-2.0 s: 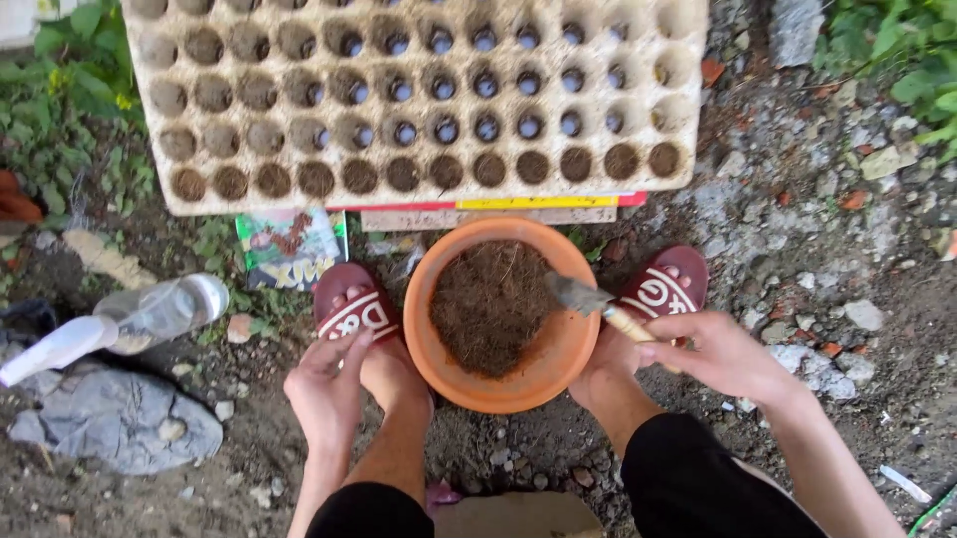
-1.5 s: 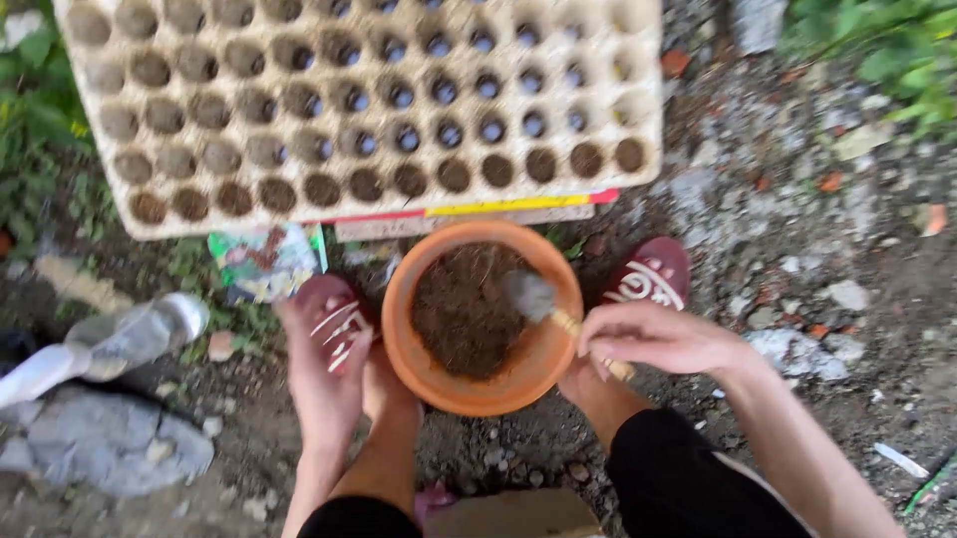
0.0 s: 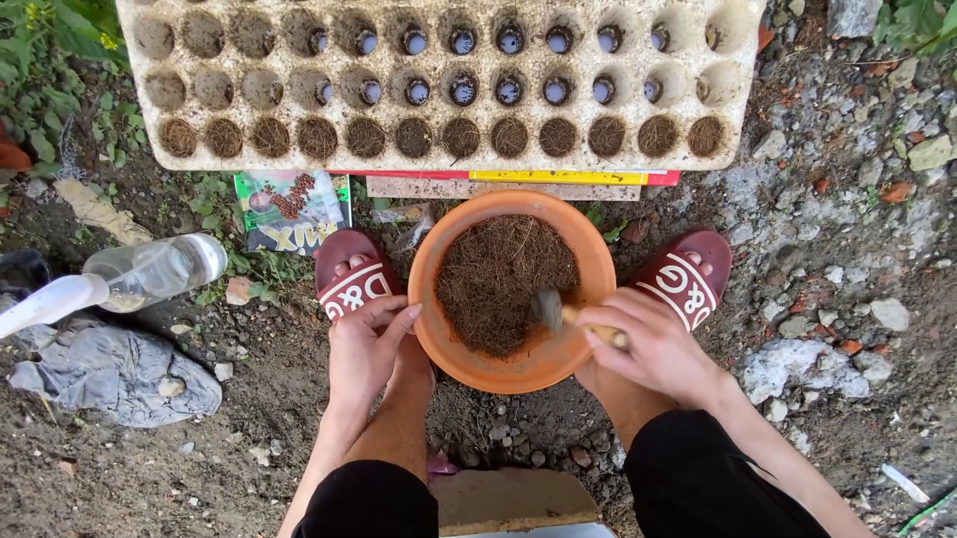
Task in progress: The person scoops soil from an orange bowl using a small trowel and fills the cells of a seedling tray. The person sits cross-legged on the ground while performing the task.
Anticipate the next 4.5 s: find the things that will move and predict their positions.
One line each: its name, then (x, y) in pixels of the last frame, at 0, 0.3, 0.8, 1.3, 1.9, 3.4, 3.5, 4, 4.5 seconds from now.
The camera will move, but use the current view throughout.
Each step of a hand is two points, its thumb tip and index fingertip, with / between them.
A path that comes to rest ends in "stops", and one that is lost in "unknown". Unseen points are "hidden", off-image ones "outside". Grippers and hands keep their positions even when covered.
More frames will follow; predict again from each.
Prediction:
small trowel with wooden handle: (573, 317) (576, 307) (569, 309) (561, 298) (586, 268) (568, 391) (568, 384) (552, 397) (520, 436)
left hand: (417, 308)/(415, 301) (417, 307)/(413, 299) (417, 307)/(415, 300) (416, 305)/(412, 301) (415, 307)/(406, 277) outside/(398, 534) (406, 463)/(409, 448) (453, 406)/(430, 380) (449, 401)/(435, 374)
right hand: (590, 337)/(571, 321) (590, 328)/(573, 315) (586, 332)/(569, 324) (557, 323)/(555, 312) (613, 262)/(612, 244) (576, 382)/(575, 369) (563, 386)/(565, 371) (551, 405)/(543, 388) (519, 443)/(509, 436)

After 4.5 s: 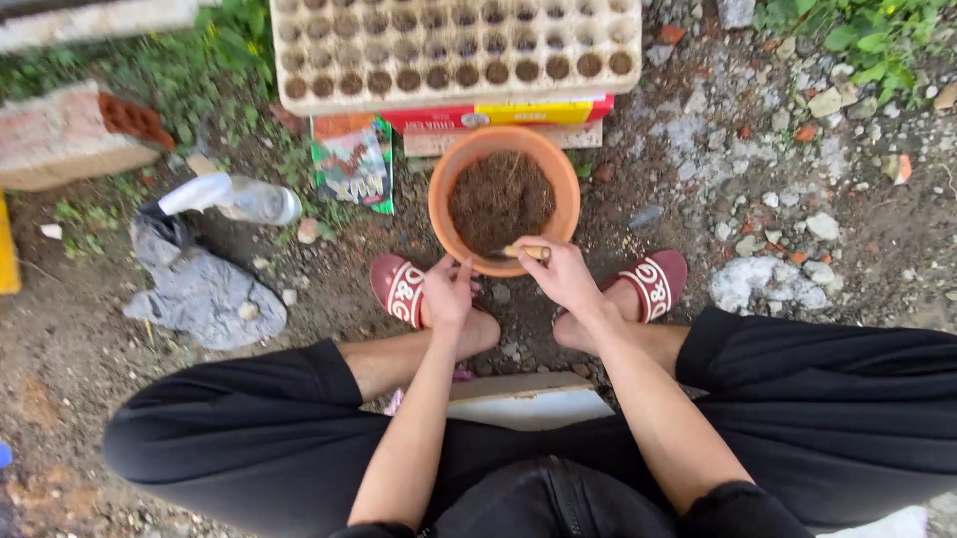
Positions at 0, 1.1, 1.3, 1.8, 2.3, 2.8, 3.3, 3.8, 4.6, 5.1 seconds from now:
small trowel with wooden handle: (516, 251) (532, 224) (522, 225) (524, 238) (521, 243) (529, 238) (534, 238) (531, 231) (537, 240) (524, 243)
right hand: (516, 257)/(509, 251) (528, 236)/(521, 230) (525, 232)/(518, 226) (524, 243)/(515, 241) (522, 254)/(514, 251) (538, 234)/(530, 236) (552, 227)/(541, 227) (542, 225)/(535, 224) (552, 227)/(543, 229) (533, 238)/(528, 235)

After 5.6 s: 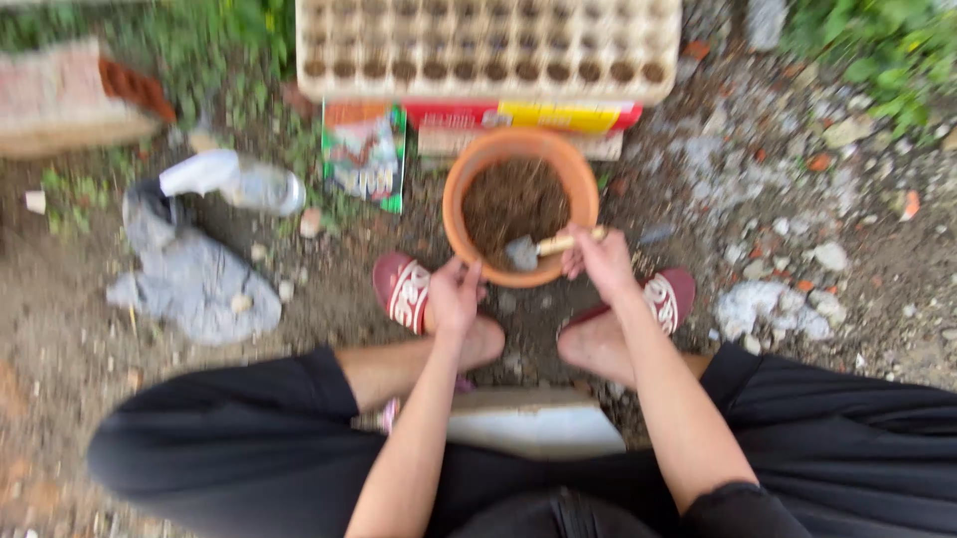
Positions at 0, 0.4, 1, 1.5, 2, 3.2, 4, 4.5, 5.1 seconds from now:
right hand: (572, 222)/(561, 244) (563, 233)/(553, 237) (559, 229)/(548, 237) (561, 229)/(550, 237) (563, 227)/(554, 237) (554, 243)/(546, 237) (559, 238)/(558, 226) (547, 242)/(545, 231) (556, 231)/(553, 230)

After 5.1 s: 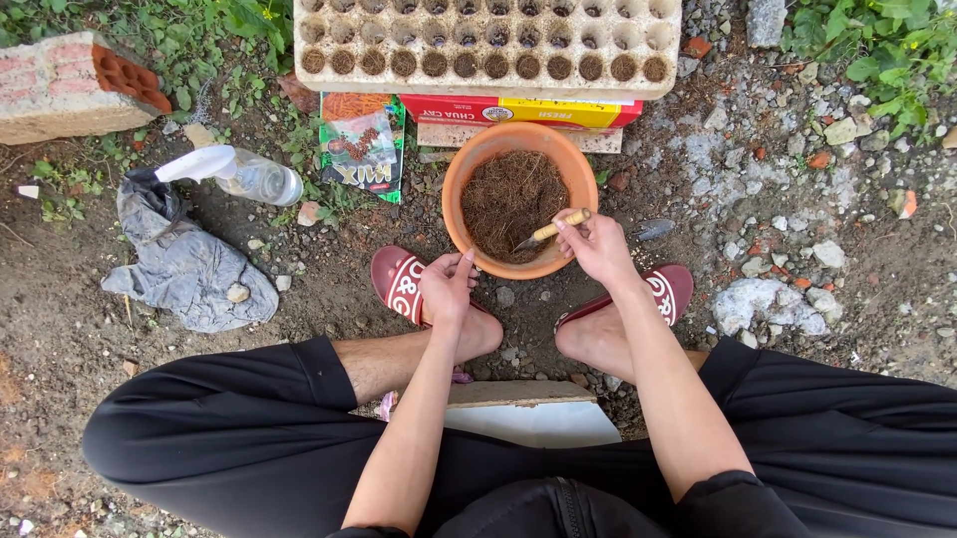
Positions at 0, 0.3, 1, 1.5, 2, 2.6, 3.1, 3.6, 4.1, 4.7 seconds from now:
small trowel with wooden handle: (546, 232) (549, 232) (551, 231) (557, 232) (563, 229) (616, 192) (564, 243) (557, 252) (553, 247) (552, 243)
left hand: (471, 250)/(469, 253) (470, 251)/(470, 255) (473, 250)/(471, 253) (475, 250)/(473, 253) (466, 249)/(465, 257) (277, 312)/(313, 284) outside outside outside outside
right hand: (560, 223)/(556, 222) (563, 218)/(560, 222) (565, 216)/(561, 222) (575, 209)/(564, 239) (583, 206)/(569, 239) (649, 170)/(623, 207) (577, 227)/(567, 254) (577, 235)/(565, 262) (580, 228)/(568, 253) (573, 223)/(562, 245)

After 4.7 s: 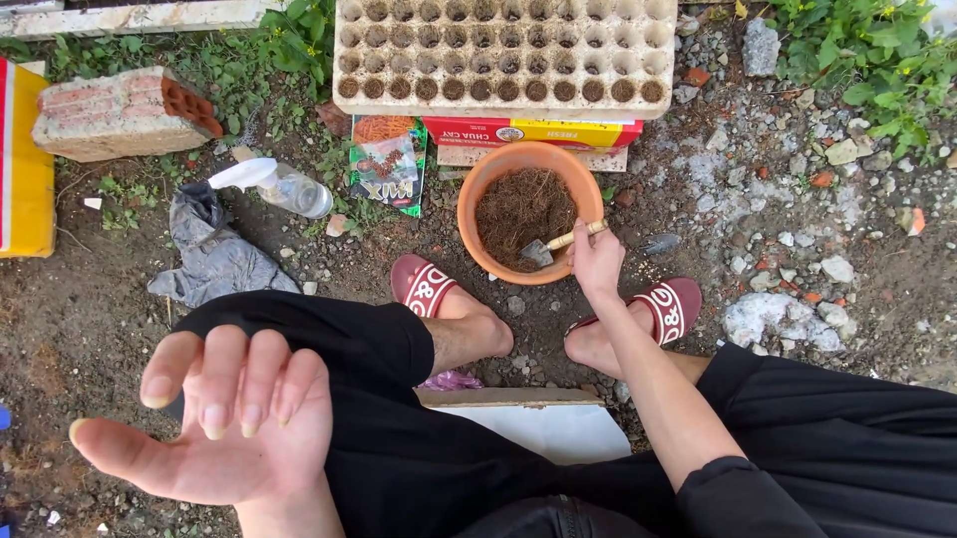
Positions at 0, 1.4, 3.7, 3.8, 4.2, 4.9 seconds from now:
small trowel with wooden handle: (561, 242) (568, 223) (767, 16) (759, 24) outside outside
left hand: (79, 432)/(159, 399) (146, 416)/(217, 400) unknown
right hand: (581, 223)/(571, 244) (590, 202)/(577, 219) outside/(784, 13) outside/(773, 17) outside outside

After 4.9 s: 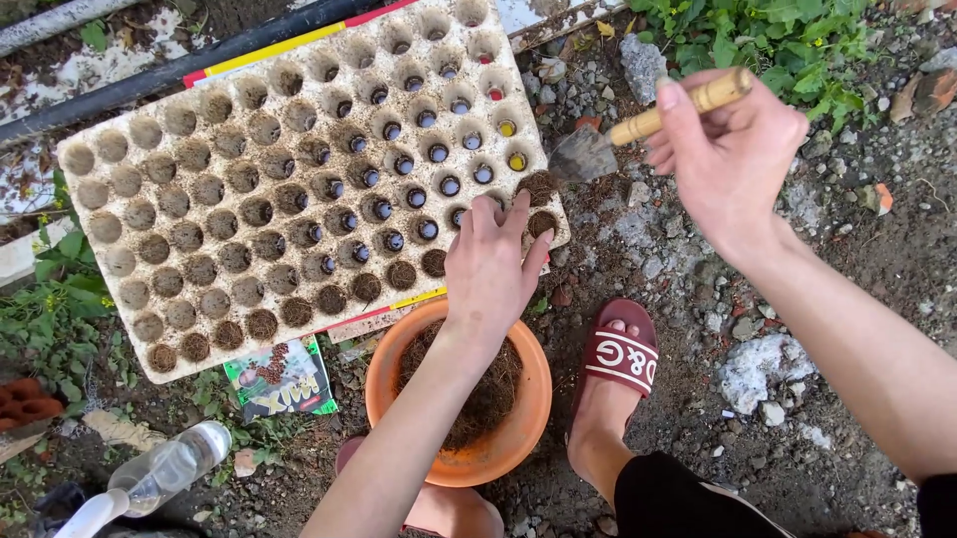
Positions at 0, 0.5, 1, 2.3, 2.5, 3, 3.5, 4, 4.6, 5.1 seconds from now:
small trowel with wooden handle: (636, 129) (599, 153) (621, 153) (529, 254) (473, 269) (599, 310) (593, 155) (575, 170) (571, 164) (562, 181)
left hand: (546, 231)/(520, 193) (542, 227)/(511, 200) (555, 227)/(520, 198) (523, 275)/(563, 305) (512, 284)/(531, 304) (596, 354)/(574, 347) (559, 350)/(567, 336) (573, 356)/(577, 345) (577, 359)/(580, 349) (582, 360)/(585, 351)
right hand: (664, 82)/(658, 101) (612, 131)/(620, 134) (637, 138)/(639, 139) (539, 312)/(533, 306) (552, 323)/(527, 320) (584, 337)/(570, 323) (565, 171)/(564, 189) (550, 179)/(554, 182) (546, 181)/(593, 218) (538, 193)/(543, 189)

